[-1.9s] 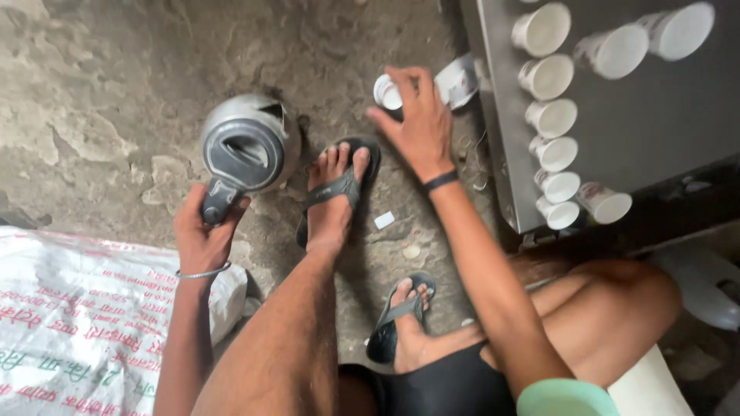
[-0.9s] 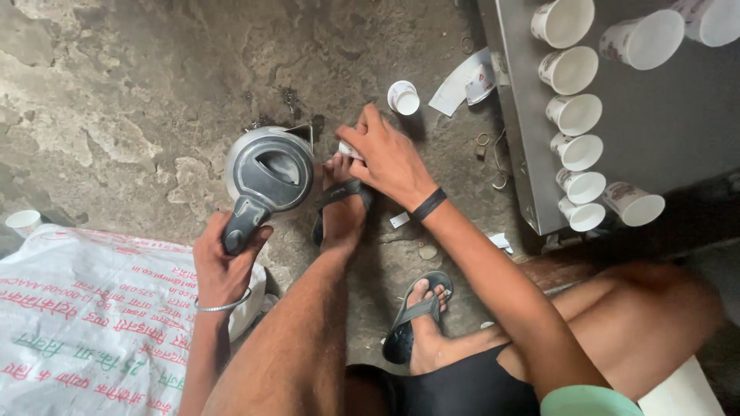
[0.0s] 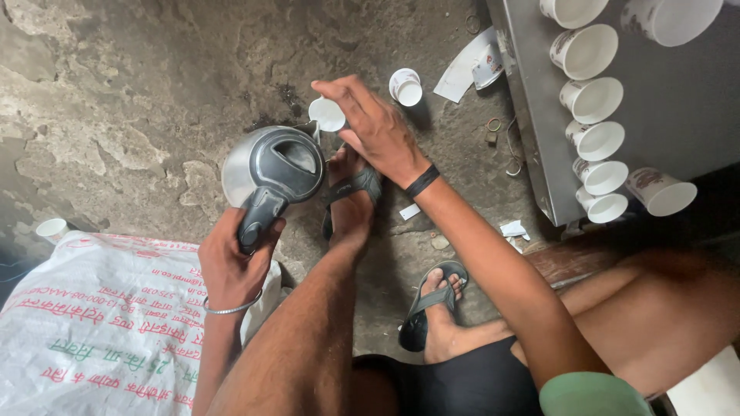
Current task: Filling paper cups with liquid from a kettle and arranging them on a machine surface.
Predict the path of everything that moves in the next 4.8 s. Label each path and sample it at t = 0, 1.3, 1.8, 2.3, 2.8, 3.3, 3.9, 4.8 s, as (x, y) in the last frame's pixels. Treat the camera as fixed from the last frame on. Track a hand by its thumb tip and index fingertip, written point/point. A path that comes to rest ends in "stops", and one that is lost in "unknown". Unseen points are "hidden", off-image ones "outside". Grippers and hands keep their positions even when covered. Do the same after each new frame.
steel electric kettle: (273, 170) (277, 152) (273, 155) (269, 163) (263, 164) (268, 163) (272, 158) (278, 193)
white printed paper cup: (408, 91) (408, 91) (408, 91) (408, 91) (408, 91) (419, 115) (382, 164) (340, 143)
left hand: (282, 224)/(257, 215) (271, 206)/(249, 209) (266, 210)/(247, 213) (262, 219)/(239, 224) (258, 220)/(240, 223) (264, 218)/(241, 221) (272, 219)/(247, 216) (283, 252)/(253, 243)

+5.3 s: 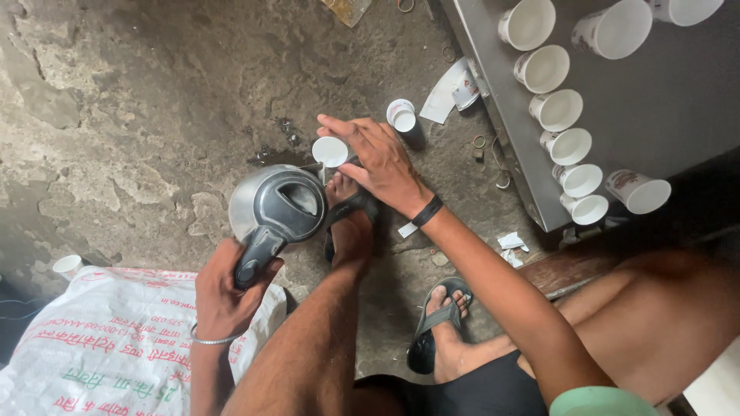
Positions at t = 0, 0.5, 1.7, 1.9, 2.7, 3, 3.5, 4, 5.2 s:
steel electric kettle: (277, 207) (263, 185) (246, 200) (247, 194) (250, 184) (260, 184) (261, 186) (268, 184) (275, 192)
white printed paper cup: (331, 153) (355, 157) (689, 150) (684, 155) (697, 169) stops
white printed paper cup: (401, 116) (401, 116) (401, 116) (401, 116) (401, 116) (401, 116) (388, 123) (334, 138) (329, 142)
left hand: (281, 266)/(247, 263) (264, 246)/(241, 240) (248, 247)/(231, 243) (249, 244)/(231, 241) (248, 241)/(232, 234) (259, 233)/(240, 231) (264, 238)/(247, 237) (265, 237)/(241, 240) (280, 247)/(253, 239)
right hand: (339, 170)/(323, 115) (348, 181)/(363, 113) (669, 165)/outside (666, 169)/(736, 136) (700, 176)/outside (422, 192)/(436, 142) (383, 137)/(384, 92) (337, 159)/(335, 108) (341, 157)/(325, 105)

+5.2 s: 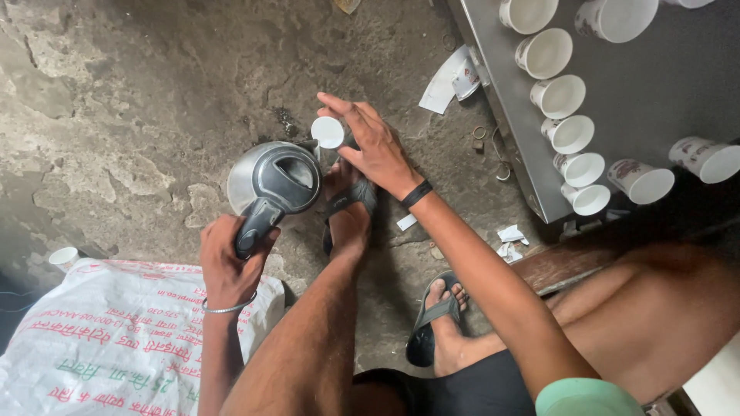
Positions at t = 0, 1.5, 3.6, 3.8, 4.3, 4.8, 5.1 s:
steel electric kettle: (274, 181) (269, 191) (291, 193) stops
white printed paper cup: (328, 132) (447, 202) (555, 267) (556, 268) (553, 270) stops
white printed paper cup: (530, 12) (530, 12) (530, 12) (530, 12) (530, 12) (521, 31) (518, 24)
left hand: (278, 236)/(251, 228) (259, 244)/(236, 232) outside (489, 9)/outside outside (488, 48)/(561, 5) (483, 50)/outside
right hand: (339, 146)/(322, 92) (438, 217)/(456, 179) (536, 280)/(597, 257) (534, 280)/(598, 259) (533, 284)/(595, 260) stops

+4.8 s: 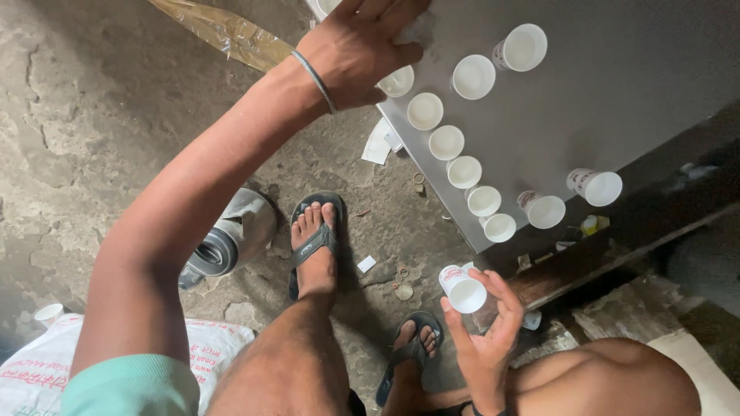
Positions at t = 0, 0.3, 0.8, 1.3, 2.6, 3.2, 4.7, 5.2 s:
white printed paper cup: (464, 290) (464, 292) (460, 294) (464, 295) (468, 296) (468, 296) (470, 299) (478, 298)
left hand: (373, 97)/(416, 56) (368, 99)/(414, 48) (408, 134)/(435, 97) (399, 123)/(428, 82) (414, 159)/(443, 130) (424, 170)/(470, 129) (471, 213)/(495, 190) (451, 202)/(473, 183)
right hand: (445, 304)/(493, 276) (447, 306)/(495, 278) (443, 308)/(490, 280) (446, 309)/(494, 280) (449, 309)/(501, 283) (447, 309)/(500, 282) (449, 311)/(504, 284) (457, 310)/(513, 285)

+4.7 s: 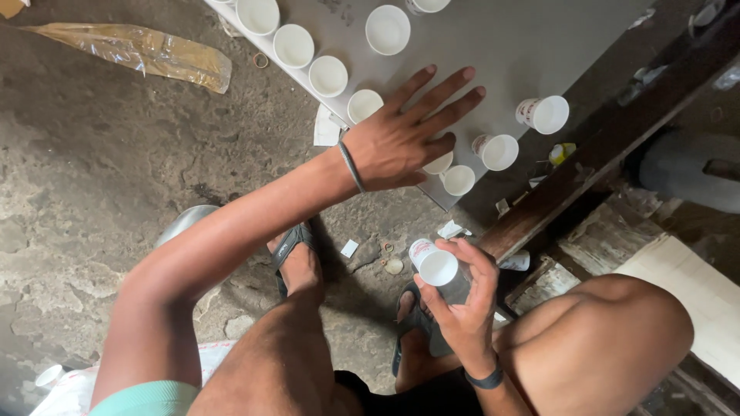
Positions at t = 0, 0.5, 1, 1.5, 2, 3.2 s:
white printed paper cup: (435, 263) (443, 261) (460, 240) (479, 215) (471, 203) (472, 200)
white printed paper cup: (437, 159) (417, 158) hidden hidden hidden (420, 162)
left hand: (422, 176)/(437, 145) (399, 170)/(414, 144) (430, 202)/(442, 166) (421, 197)/(440, 166) (421, 192)/(440, 166) (432, 216)/(432, 174)
right hand: (419, 281)/(464, 241) (427, 277)/(474, 240) (443, 256)/(491, 222) (464, 230)/(506, 199) (456, 218)/(492, 187) (499, 184)/(492, 133)

